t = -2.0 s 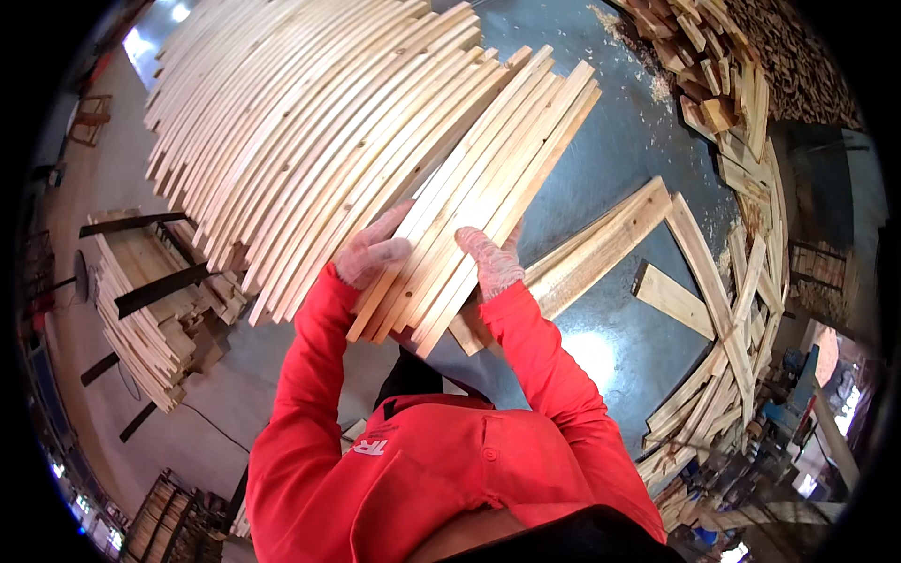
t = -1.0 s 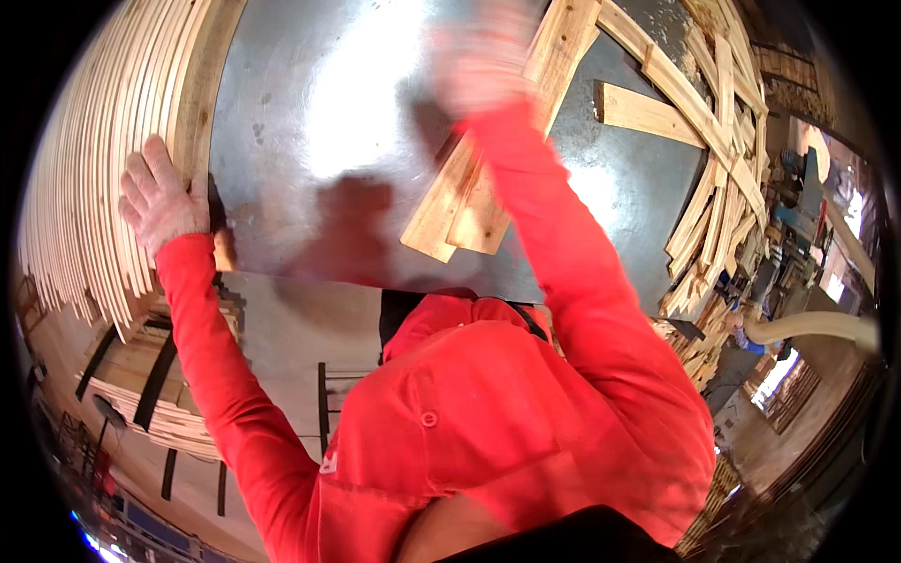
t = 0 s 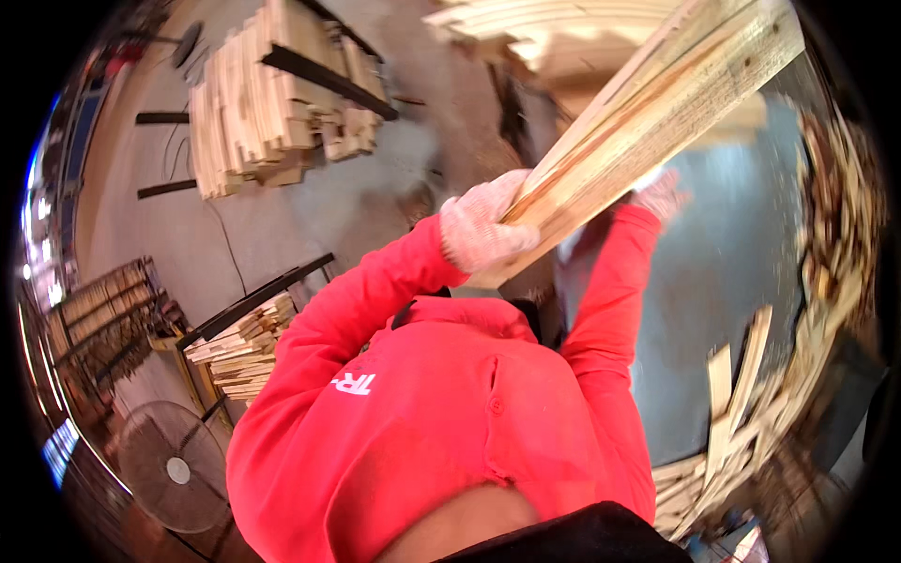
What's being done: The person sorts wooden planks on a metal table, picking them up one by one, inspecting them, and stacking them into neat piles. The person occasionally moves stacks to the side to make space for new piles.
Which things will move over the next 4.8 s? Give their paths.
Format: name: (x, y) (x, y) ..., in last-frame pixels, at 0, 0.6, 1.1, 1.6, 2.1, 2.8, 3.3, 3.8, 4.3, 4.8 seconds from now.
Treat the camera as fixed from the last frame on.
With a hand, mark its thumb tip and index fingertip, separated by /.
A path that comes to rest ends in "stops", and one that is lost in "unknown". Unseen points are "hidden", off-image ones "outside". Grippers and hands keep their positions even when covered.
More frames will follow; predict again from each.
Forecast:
row of stacked wooden planks: (577, 31) (577, 31) (577, 31) (577, 31) (577, 31) (663, 28) (640, 5) outside outside outside
pair of wooden planks: (633, 134) (278, 61) hidden hidden hidden hidden hidden hidden hidden hidden
wooden plank: hidden hidden hidden hidden (732, 379) (697, 385) (681, 283) (670, 328) (716, 343) (695, 307)
wooden plank: hidden hidden hidden hidden (703, 392) (703, 392) (703, 392) (703, 392) (703, 392) (694, 362)
left hand: (537, 241)/(541, 183) (289, 80)/(269, 88) (230, 107)/(237, 112) (635, 303)/(664, 288) (673, 319)/(682, 293) (599, 110)/(626, 53) (615, 83)/(633, 43) (591, 25)/outside (679, 363)/(675, 358) (657, 347)/(654, 335)
right hand: (682, 170)/(677, 164) (675, 84)/(702, 131) (687, 136)/(675, 135) (716, 305)/(749, 296) (719, 382)/(743, 380) (661, 413)/(692, 419) (673, 307)/(683, 284) (654, 361)/(648, 340) (719, 366)/(740, 350) (684, 412)/(716, 386)

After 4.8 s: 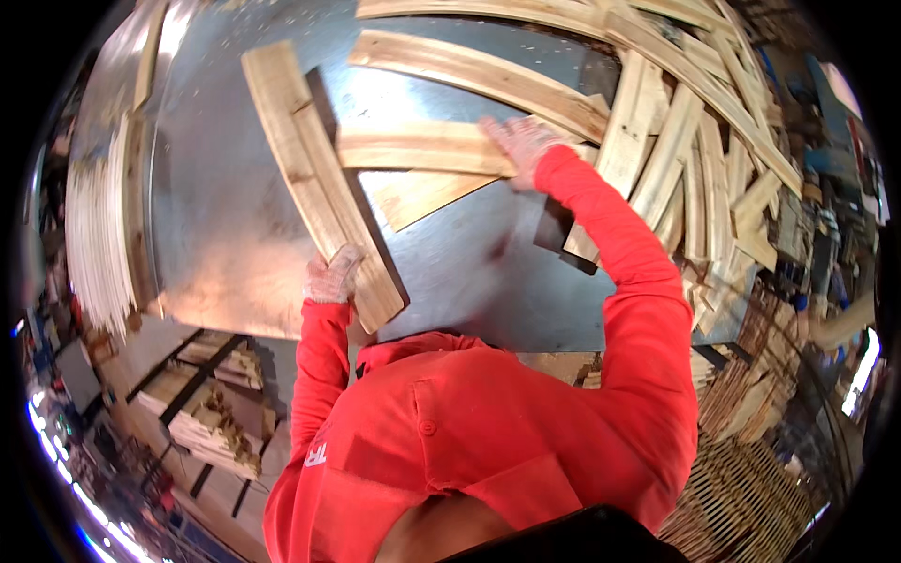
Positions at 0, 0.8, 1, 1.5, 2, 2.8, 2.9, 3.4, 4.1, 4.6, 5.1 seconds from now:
wooden plank: (321, 190) (335, 164) (326, 161) (303, 121) (306, 162) hidden hidden hidden hidden hidden hidden
wooden plank: (450, 148) (374, 218) (369, 219) (369, 206) (302, 196) hidden hidden hidden hidden hidden hidden
wooden plank: (486, 8) outside (472, 20) (390, 170) (360, 139) hidden hidden hidden hidden hidden hidden
wooden plank: (624, 134) (624, 134) (624, 134) (622, 142) (368, 220) (313, 182) (335, 204) (345, 209) (351, 212) (332, 221) hidden
wooden plank: hidden hidden hidden hidden (459, 67) (367, 184) (399, 170) (399, 170) (388, 157) (372, 172) hidden
wooden plank: hidden hidden hidden hidden hidden (528, 32) (528, 32) (508, 93) (427, 148) (404, 168) hidden
left hand: (354, 248)/(353, 241) (377, 233)/(378, 226) (372, 232)/(383, 228) (372, 218)/(375, 214) (358, 226)/(368, 221) (349, 200)/(336, 191) (340, 206)/(327, 194) (335, 212)/(331, 200) (335, 209)/(332, 201) (319, 221)/(321, 209) (296, 238)/(246, 228)
right hand: (510, 181)/(485, 119) (532, 33)/outside (467, 64)/(495, 27) (586, 173)/(639, 154) (394, 259)/(386, 211) (377, 197)/(382, 148) (435, 97)/(435, 45) (519, 93)/(531, 85) (444, 233)/(496, 179) (429, 237)/(432, 214) (305, 289)/(304, 237)

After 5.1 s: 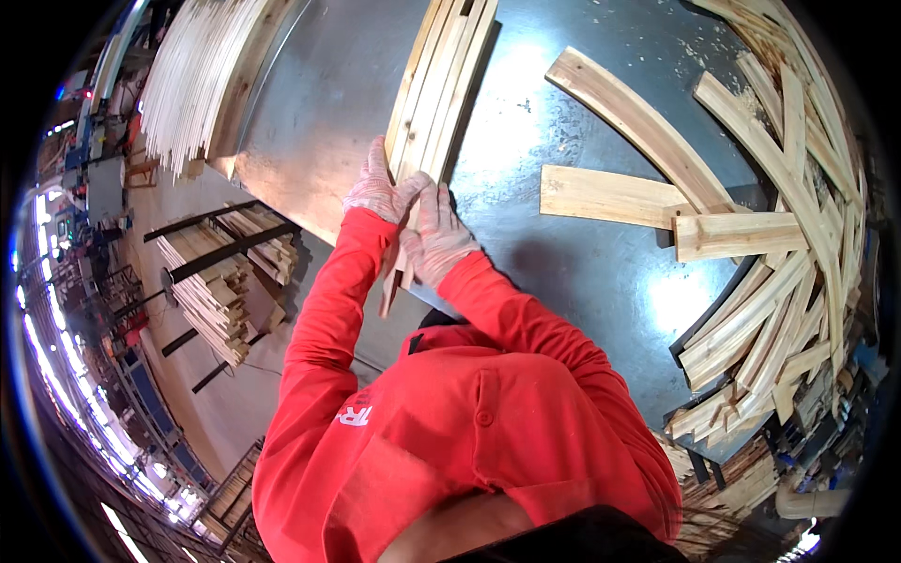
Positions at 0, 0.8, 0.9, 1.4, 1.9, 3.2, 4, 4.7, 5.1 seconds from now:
wooden plank: (619, 197) (619, 197) (619, 197) (619, 197) (619, 197) (619, 197) (619, 197) (658, 130) (518, 142)
wooden plank with dark grain: (648, 129) (648, 129) (648, 129) (648, 129) (648, 129) (648, 129) (648, 129) (617, 109) (630, 143)
bundle of wooden planks: (434, 120) (388, 107) (389, 101) (267, 74) (263, 88) stops
wooden plank: (760, 148) (760, 148) (760, 148) (642, 42) (597, 38) (536, 129) (522, 145) hidden hidden
wooden plank: hidden hidden hidden hidden hidden (571, 146) (546, 116) hidden hidden
wooden plank: hidden hidden hidden hidden hidden (737, 205) (554, 197) hidden hidden
bundle of wooden planks: hidden hidden hidden hidden hidden hidden hidden (393, 145) (458, 135)
left hand: (424, 180)/(370, 140) (407, 174)/(337, 142) (408, 177)/(339, 149) (250, 144)/(221, 132) (448, 104)/(423, 26) (486, 177)/(508, 184) (525, 205)/(535, 202) (393, 206)/(364, 173) (441, 200)/(396, 155)
right hand: (409, 234)/(436, 183) (399, 205)/(405, 164) (442, 188)/(435, 160) (653, 78)/(650, 18) (538, 78)/(539, 33) (594, 145)/(576, 117) (533, 266)/(534, 224) (643, 166)/(656, 126) (535, 89)/(543, 101)

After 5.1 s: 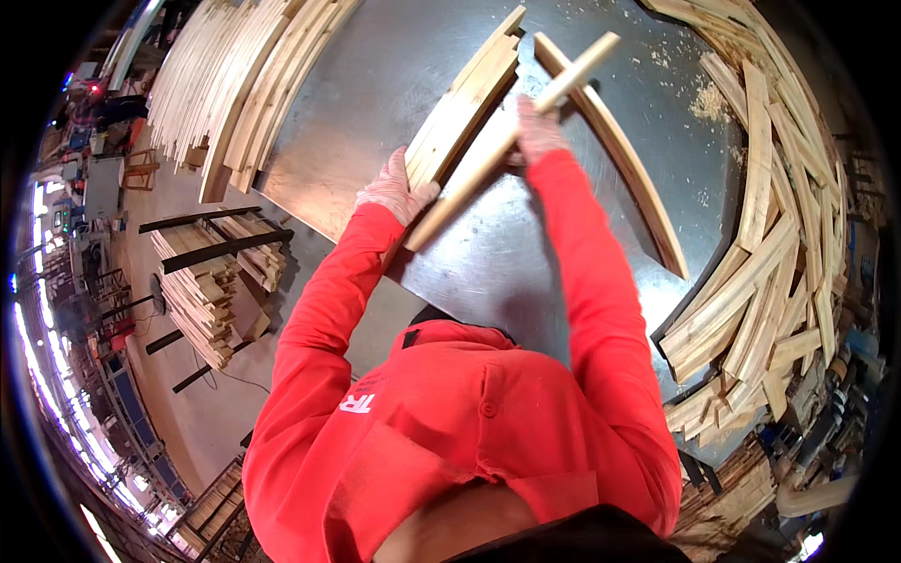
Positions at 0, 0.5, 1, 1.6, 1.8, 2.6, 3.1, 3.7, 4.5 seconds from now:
row of stacked wooden planks: (211, 77) (211, 77) (211, 77) (207, 101) (207, 96) (253, 75) stops
wooden plank with dark grain: (622, 152) (622, 152) (622, 152) (622, 152) (622, 152) (571, 188) (691, 328) (661, 494) hidden
bundle of wooden planks: (453, 124) (426, 161) (449, 133) (368, 110) (293, 91) (320, 79) (320, 79) hidden hidden
wooden plank: hidden hidden hidden hidden hidden hidden hidden (740, 257) (715, 262)
left hand: (434, 191)/(397, 148) (411, 203)/(419, 169) (425, 192)/(432, 195) (284, 127)/(262, 99) (256, 120)/(243, 98) (441, 161)/(457, 102) (651, 353)/(650, 340) (692, 291)/(700, 244) (652, 301)/(665, 260)
right hand: (524, 94)/(532, 109) (486, 166)/(475, 174) (438, 193)/(483, 166) (367, 168)/(413, 150) (305, 139)/(340, 114) (577, 241)/(611, 199) (577, 364)/(631, 381) (645, 474)/(635, 475) (716, 472)/(723, 469)

